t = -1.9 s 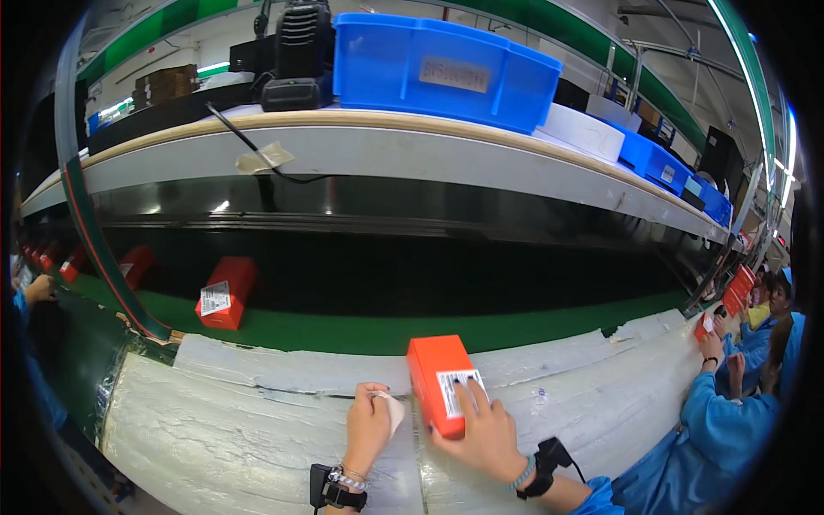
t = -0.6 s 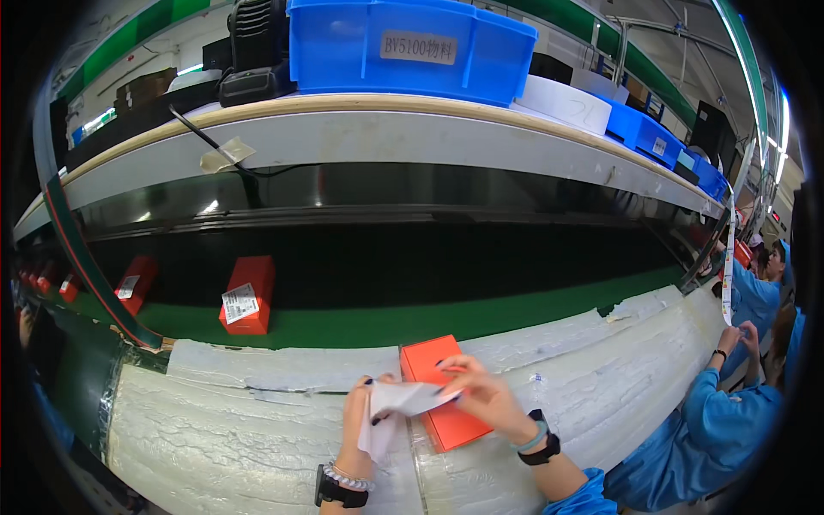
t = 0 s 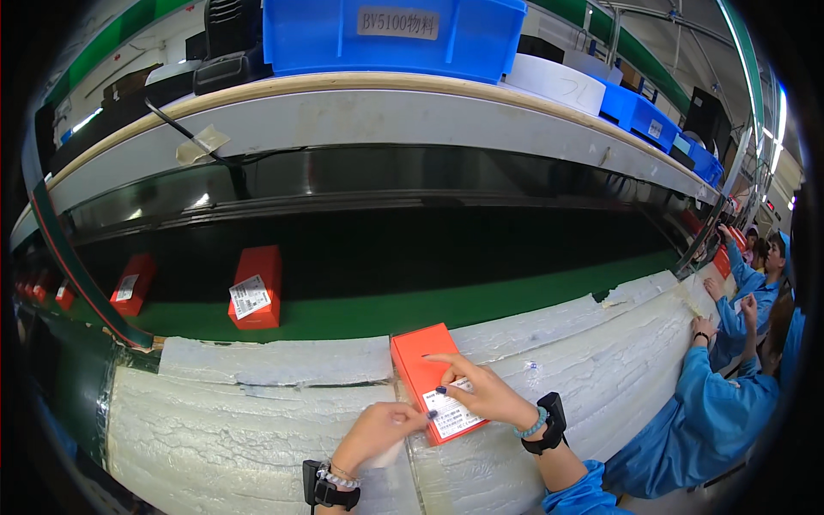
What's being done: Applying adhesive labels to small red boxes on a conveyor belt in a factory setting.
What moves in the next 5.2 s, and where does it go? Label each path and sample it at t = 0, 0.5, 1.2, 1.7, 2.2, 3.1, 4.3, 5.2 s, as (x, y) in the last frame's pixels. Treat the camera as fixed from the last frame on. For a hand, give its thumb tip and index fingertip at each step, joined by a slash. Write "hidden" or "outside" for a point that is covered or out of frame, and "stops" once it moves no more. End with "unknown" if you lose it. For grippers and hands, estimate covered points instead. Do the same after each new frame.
small red box: (438, 382) (438, 382) (433, 382) (591, 317) (654, 323) (654, 323) hidden hidden
small red box: (256, 287) (256, 287) (256, 287) (256, 287) (329, 282) (428, 390) stops
white barcode label: (452, 408) (451, 408) (443, 418) (611, 319) hidden hidden hidden hidden
white barcode label: (250, 296) (250, 296) (250, 296) (250, 296) (322, 291) (433, 430) (455, 417) (445, 418)
bunch of white backing papers: (385, 453) (377, 445) (366, 433) (379, 432) (365, 426) (386, 441) (380, 444) (378, 463)
left hand: (420, 410)/(419, 418) (436, 430)/(428, 436) (366, 373)/(392, 399) (372, 371)/(394, 393) (343, 367)/(372, 382) (401, 395)/(398, 397) (383, 377)/(392, 405) (431, 436)/(426, 441)
right hand: (451, 390)/(431, 357) (450, 390)/(430, 359) (426, 409)/(412, 391) (564, 343)/(562, 329) (327, 322)/(340, 288) (452, 449)/(444, 414) (450, 398)/(425, 367) (447, 400)/(423, 376)

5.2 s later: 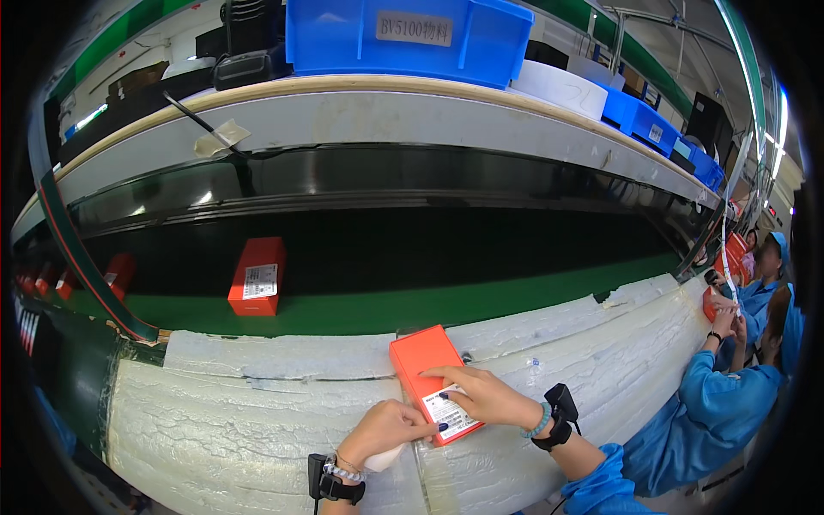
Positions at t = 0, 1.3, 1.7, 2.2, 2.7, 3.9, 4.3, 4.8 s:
small red box: (257, 276) (257, 276) (257, 276) (334, 268) (408, 363) (423, 383) stops
white barcode label: (451, 411) (641, 352) hidden hidden hidden hidden hidden hidden
white barcode label: (260, 281) (260, 281) (260, 281) (344, 275) (431, 373) (431, 412) (408, 407) (446, 385)
bunch of white backing papers: (382, 457) (373, 427) (337, 360) (350, 380) (291, 399) stops
left hand: (434, 431)/(429, 436) (337, 357)/(362, 393) (324, 366)/(320, 355) (319, 364)/(326, 367) (314, 367)/(307, 356) (406, 396)/(409, 390) (400, 389)/(413, 380) (384, 403)/(386, 411)
right hand: (450, 395)/(427, 372) (387, 445)/(391, 432) (351, 348)/(356, 355) (320, 304)/(338, 276) (413, 413)/(424, 365) (430, 384)/(412, 363) (419, 396)/(396, 376) (454, 377)/(435, 341)

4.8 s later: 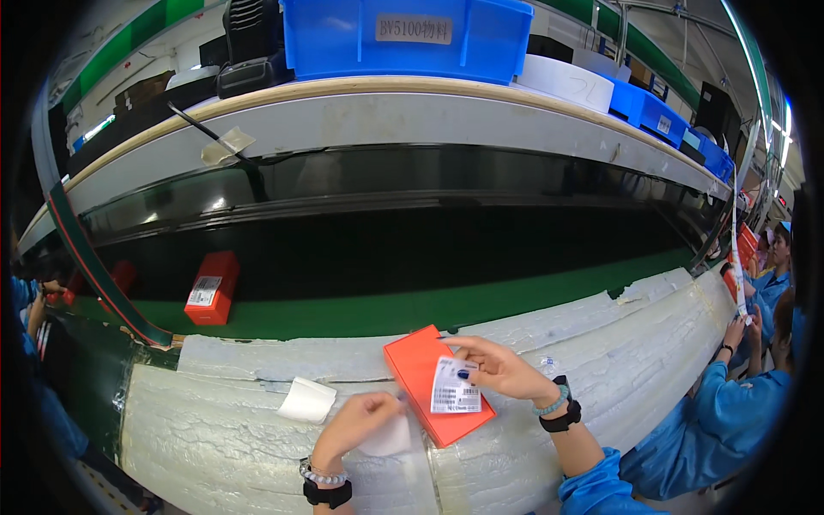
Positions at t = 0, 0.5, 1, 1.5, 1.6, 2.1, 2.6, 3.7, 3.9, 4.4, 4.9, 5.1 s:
small red box: (438, 385) (438, 385) (438, 385) (427, 388) (428, 390) (614, 347) (709, 350) (709, 350) (709, 350) (709, 350) hidden hidden
small red box: (212, 287) (212, 287) (212, 287) (212, 287) (212, 287) (212, 287) (212, 287) (350, 304) (406, 355) (433, 372) stops
white barcode label: (456, 386) (454, 408) (452, 407) (562, 384) (576, 379) (621, 362) hidden hidden hidden hidden hidden hidden
white barcode label: (203, 291) (203, 291) (203, 291) (203, 291) (203, 291) (203, 291) (203, 291) (352, 308) (407, 380) (446, 436) (388, 412) (384, 390)
bunch of white backing papers: (308, 400) (308, 400) (308, 400) (308, 400) (308, 400) (319, 396) (325, 400) (313, 406) stops
white backing paper: (388, 435) (411, 456) (411, 456) (390, 441) (360, 419) hidden hidden hidden hidden hidden hidden hidden
left hand: (396, 404)/(399, 412) (431, 436)/(422, 437) unknown
right hand: (466, 377)/(446, 341) (449, 396)/(422, 367) (449, 398)/(422, 369) (421, 407)/(405, 387) (416, 410)/(404, 394) (573, 351)/(565, 340) (459, 379)/(444, 365) (361, 333)/(384, 296) (416, 400)/(435, 350) (461, 421)/(438, 405) (419, 393)/(396, 374) (448, 377)/(443, 367)

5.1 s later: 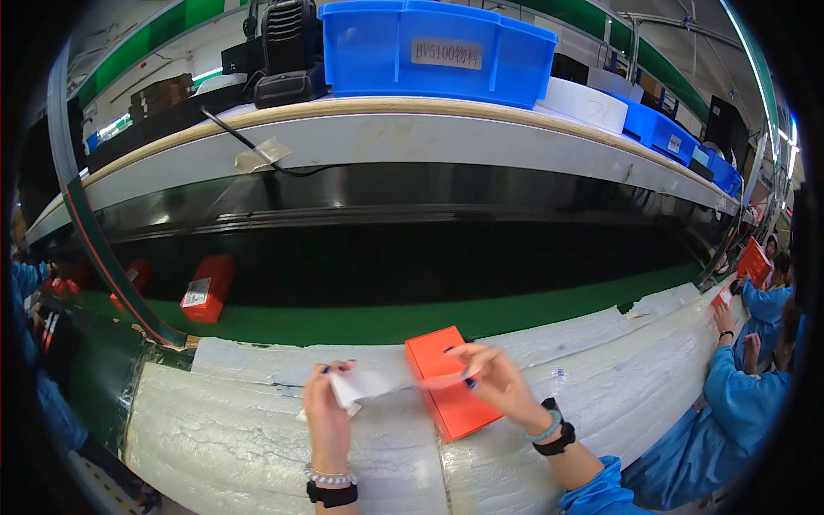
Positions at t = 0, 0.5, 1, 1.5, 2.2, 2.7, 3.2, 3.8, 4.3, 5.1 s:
small red box: (452, 384) (452, 384) (452, 384) (452, 384) (452, 384) (479, 381) (709, 354) stops
white barcode label: (442, 381) (485, 395) (473, 394) (468, 397) (455, 403) (480, 412) hidden hidden hidden hidden
white backing paper: (363, 385) (341, 403) (341, 405) hidden hidden hidden hidden hidden hidden hidden
left hand: (331, 375)/(340, 370) (320, 405)/(331, 390) (320, 398)/(333, 382) (441, 428)/(435, 430) (447, 430)/(437, 433) (421, 446)/(426, 451) (404, 412)/(413, 418) (342, 414)/(315, 387) (313, 416)/(304, 406) outside
right hand: (464, 386)/(460, 375) (465, 387)/(447, 352) (459, 387)/(440, 360) (461, 388)/(442, 361) (455, 399)/(436, 375) (466, 396)/(459, 386) (519, 377)/(509, 364) unknown

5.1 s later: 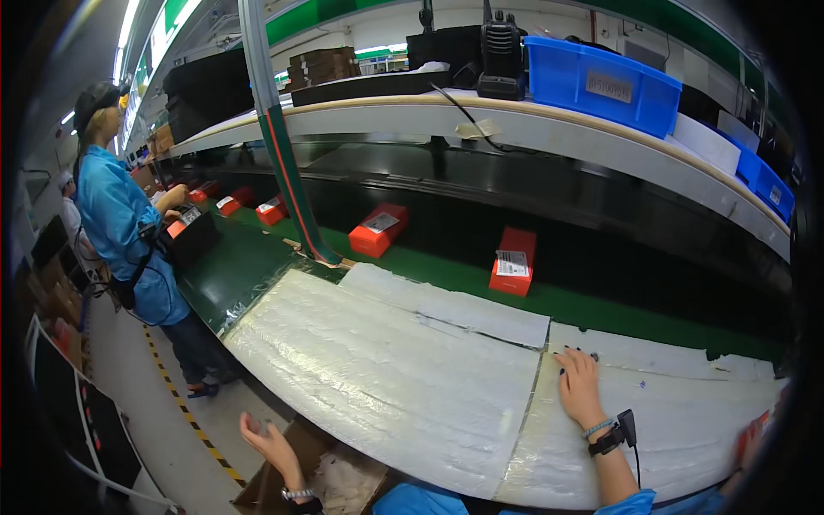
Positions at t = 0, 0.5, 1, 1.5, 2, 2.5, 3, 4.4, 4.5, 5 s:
small red box: (514, 261) (514, 261) (514, 261) (564, 282) (568, 346) (562, 357) (562, 357) (562, 357) (562, 357) (598, 346)
white barcode label: (512, 264) (512, 264) (512, 264) (569, 278) (570, 369) (556, 352) (589, 348) (552, 393) (559, 391) (559, 391)
white backing paper: hidden hidden hidden hidden hidden hidden (548, 347) (545, 377) (542, 370) (506, 339)
left hand: (271, 426)/(246, 416) (490, 323)/(495, 317) (514, 340)/(519, 336) (518, 338)/(522, 337) (532, 374)/(528, 379) (532, 356)/(542, 352) (523, 365)/(521, 375) (541, 384)/(530, 401) (534, 371)/(525, 393) (478, 333)/(476, 346)
right hand: (565, 377)/(560, 357) (558, 377)/(555, 359) (530, 306)/(548, 283) (545, 320)/(569, 296) (551, 419)/(554, 383) (549, 374)/(542, 348) (586, 364)/(587, 329) (558, 376)/(557, 351) (571, 362)/(573, 336) (573, 381)/(570, 373)

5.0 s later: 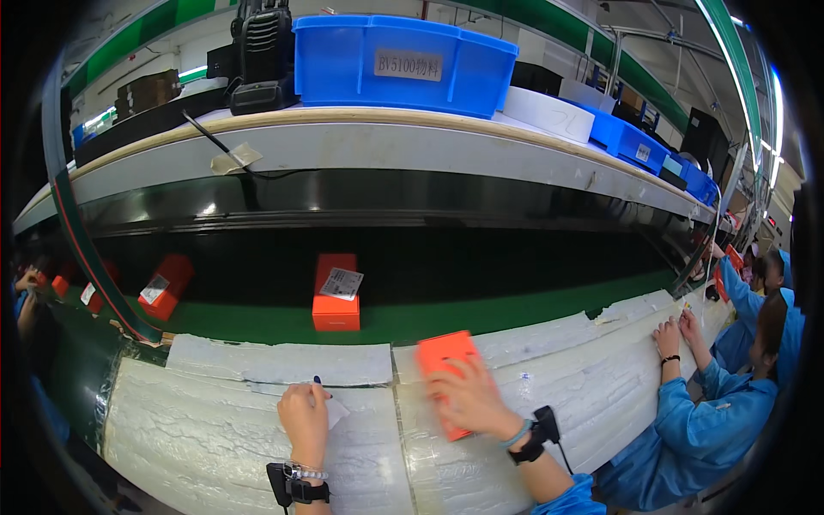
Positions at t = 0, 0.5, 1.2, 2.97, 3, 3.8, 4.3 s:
small red box: (453, 382) (666, 354) (666, 354) (666, 354) (666, 354) hidden hidden
small red box: (336, 292) (336, 292) (393, 354) (429, 394) stops
white barcode label: (341, 283) (341, 283) (404, 347) (434, 380) (433, 380) (431, 399) (431, 402)
white backing paper: (333, 412) (315, 409) stops
left hand: (319, 384)/(324, 397) (367, 392)/(366, 396) (375, 394)/(371, 397) (296, 380)/(302, 378) (297, 383)/(302, 378) (370, 406)/(369, 398) (420, 440)/(412, 441)
right hand: (445, 402)/(438, 395) (429, 350)/(421, 323) (403, 396)/(425, 352) (469, 376)/(462, 357) (466, 378)/(455, 354) (437, 406)/(418, 374) (437, 405)/(417, 376)

